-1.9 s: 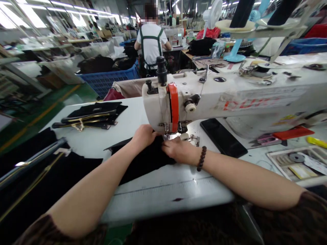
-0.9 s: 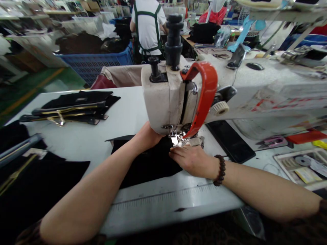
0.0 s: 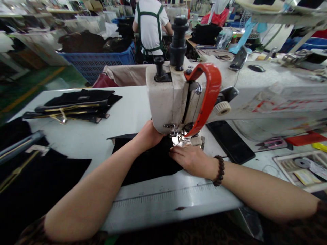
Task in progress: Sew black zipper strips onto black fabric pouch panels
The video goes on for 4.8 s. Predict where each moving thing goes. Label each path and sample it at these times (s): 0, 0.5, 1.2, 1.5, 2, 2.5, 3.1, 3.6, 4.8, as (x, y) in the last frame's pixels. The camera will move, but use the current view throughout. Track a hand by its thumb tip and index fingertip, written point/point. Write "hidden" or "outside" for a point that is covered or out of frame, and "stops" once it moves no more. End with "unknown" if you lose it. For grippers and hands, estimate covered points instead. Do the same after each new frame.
black zippered fabric pouch: (149, 161) (149, 160) (151, 159) (150, 156) (150, 150) (138, 144) stops
left hand: (166, 129)/(169, 128) (165, 127)/(169, 128) (164, 128)/(168, 129) (163, 127)/(166, 131) (164, 123)/(164, 126) (168, 166)/(172, 152) (160, 149)/(164, 148) (170, 162)/(175, 159) (170, 160)/(177, 156)
right hand: (177, 156)/(173, 157) (177, 155)/(173, 156) (175, 156)/(172, 157) (174, 152)/(170, 153) (176, 149)/(168, 147) (196, 164)/(187, 157) (177, 149)/(178, 143) (178, 162)/(183, 165) (174, 170)/(175, 163)

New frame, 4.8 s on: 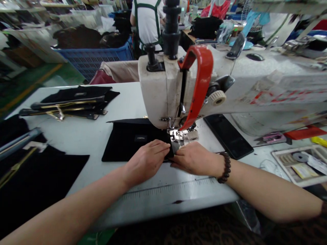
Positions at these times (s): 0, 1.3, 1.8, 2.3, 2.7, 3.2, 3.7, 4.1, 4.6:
black zippered fabric pouch: (136, 140) (137, 141) (136, 141) (137, 141) (136, 137) (136, 126) (136, 120) (135, 121) (148, 172)
left hand: (167, 155)/(174, 152) (167, 157)/(173, 154) (165, 154)/(172, 152) (165, 159)/(171, 155) (160, 157)/(170, 153) (160, 145)/(167, 142) (162, 135)/(166, 135) (162, 133)/(167, 133) (148, 178)/(154, 159)
right hand: (172, 165)/(173, 159) (177, 154)/(179, 156) (176, 168)/(174, 160) (178, 170)/(178, 162) (175, 167)/(174, 155) (172, 153)/(171, 143) (172, 150)/(170, 141) (171, 150)/(171, 141) (174, 157)/(170, 146)

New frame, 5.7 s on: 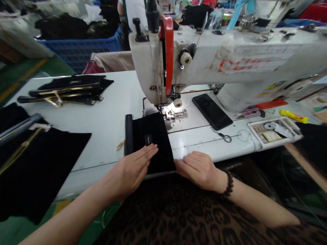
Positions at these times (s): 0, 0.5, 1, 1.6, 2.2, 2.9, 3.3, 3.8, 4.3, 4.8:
black zippered fabric pouch: (148, 142) (149, 143) (149, 142) (148, 136) (145, 120) (140, 106) (138, 101) (136, 99) (134, 97) (135, 136)
left hand: (149, 163)/(161, 148) (155, 171)/(167, 163) (159, 173)/(168, 164) (156, 169)/(167, 160) (150, 141)/(161, 138) (148, 125)/(158, 121) (149, 119)/(155, 116) (150, 118)/(154, 117) (148, 118)/(146, 114) (154, 150)/(156, 146)
right hand: (178, 169)/(176, 162) (178, 172)/(181, 176) (178, 171)/(177, 170) (175, 163)/(178, 168) (171, 144)/(167, 142) (166, 129)/(162, 122) (164, 128)/(162, 120) (164, 128)/(162, 120) (164, 127)/(162, 119) (166, 131)/(161, 126)

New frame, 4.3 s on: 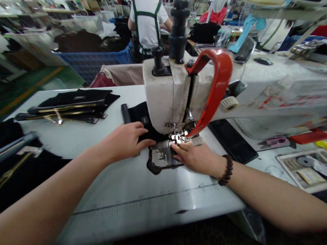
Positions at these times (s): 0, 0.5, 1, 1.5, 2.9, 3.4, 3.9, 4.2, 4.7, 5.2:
black zippered fabric pouch: (142, 120) (139, 167) (139, 169) (140, 171) (140, 163) (139, 151) (137, 142) (136, 139) (138, 142) (137, 141)
left hand: (156, 146)/(153, 138) (162, 190)/(164, 182) (166, 188)/(173, 175) (164, 188)/(175, 175) (165, 176)/(175, 167) (164, 161)/(172, 155) (165, 150)/(171, 146) (162, 146)/(171, 142) (161, 152)/(172, 146) (164, 153)/(171, 149)
right hand: (175, 157)/(172, 145) (177, 163)/(171, 155) (189, 183)/(175, 170) (186, 184)/(188, 182) (184, 176)/(186, 177) (182, 162)/(183, 166) (181, 150)/(180, 154) (176, 153)/(177, 143) (191, 164)/(198, 162) (182, 151)/(177, 151)

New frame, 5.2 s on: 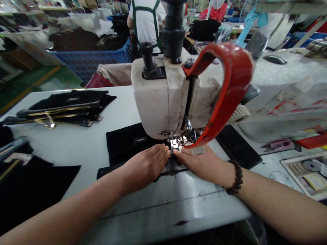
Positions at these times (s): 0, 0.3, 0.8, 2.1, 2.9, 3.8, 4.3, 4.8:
black zippered fabric pouch: (134, 145) (134, 143) (135, 140) (92, 137) (61, 106) stops
black zippered fabric pouch: (21, 182) (21, 182) (21, 182) (21, 182) outside outside outside hidden
left hand: (162, 159)/(170, 154) (161, 156)/(170, 150) (162, 152)/(170, 146) (61, 133)/(96, 131) outside outside outside unknown
right hand: (181, 156)/(176, 156) (180, 155)/(175, 153) (179, 150)/(174, 146) (183, 157)/(177, 155) (187, 161)/(179, 154) (194, 225)/(181, 211) outside/(177, 233) outside/(168, 234)

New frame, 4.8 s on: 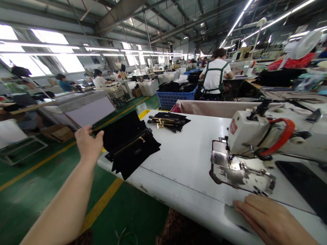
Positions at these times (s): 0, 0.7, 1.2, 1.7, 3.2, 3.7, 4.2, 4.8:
black zippered fabric pouch: (128, 142) (134, 147) (183, 189) (231, 221) (220, 220) (216, 217) (214, 208) (199, 182)
left hand: (107, 129)/(100, 122) (131, 143)/(127, 142) (178, 166)/(168, 166) (248, 226)/(253, 191) (245, 189)/(232, 196) (238, 182)/(226, 193) (238, 180)/(228, 185) (225, 161)/(214, 164)
right hand: (248, 212)/(236, 208) (253, 218)/(238, 216) (222, 213)/(210, 197) (264, 225)/(252, 222) (250, 198)/(268, 223) (244, 196)/(247, 195) (242, 183)/(248, 192) (237, 193)/(234, 187)

